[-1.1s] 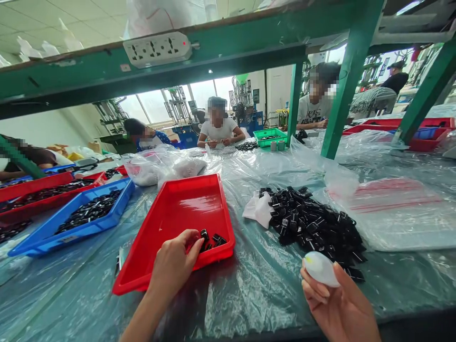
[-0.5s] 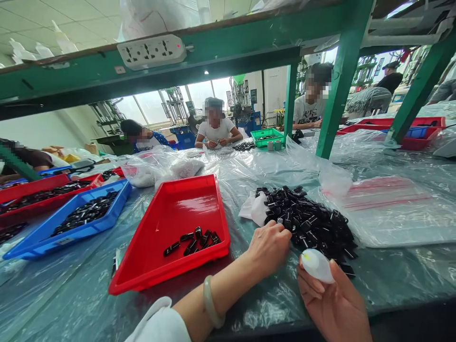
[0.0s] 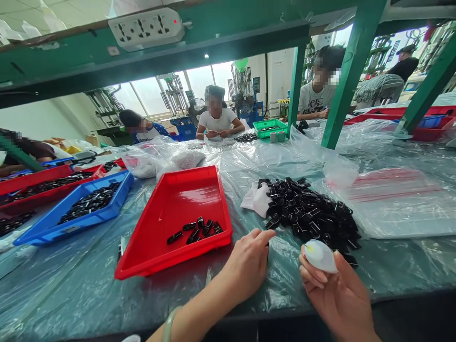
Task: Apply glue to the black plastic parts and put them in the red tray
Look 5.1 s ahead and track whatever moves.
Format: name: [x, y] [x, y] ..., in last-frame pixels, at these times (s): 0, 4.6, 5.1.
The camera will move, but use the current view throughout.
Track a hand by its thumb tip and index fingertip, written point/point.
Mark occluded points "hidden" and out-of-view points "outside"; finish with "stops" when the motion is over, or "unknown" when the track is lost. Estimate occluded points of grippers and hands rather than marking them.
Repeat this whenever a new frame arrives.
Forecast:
small black plastic part: hidden outside [216, 288]
left hand: [263, 248]/[275, 240] outside unknown

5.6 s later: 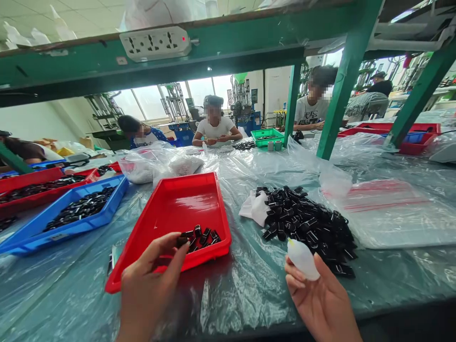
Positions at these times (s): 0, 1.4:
left hand: [187, 244]/[181, 238] [257, 278]/[269, 274]

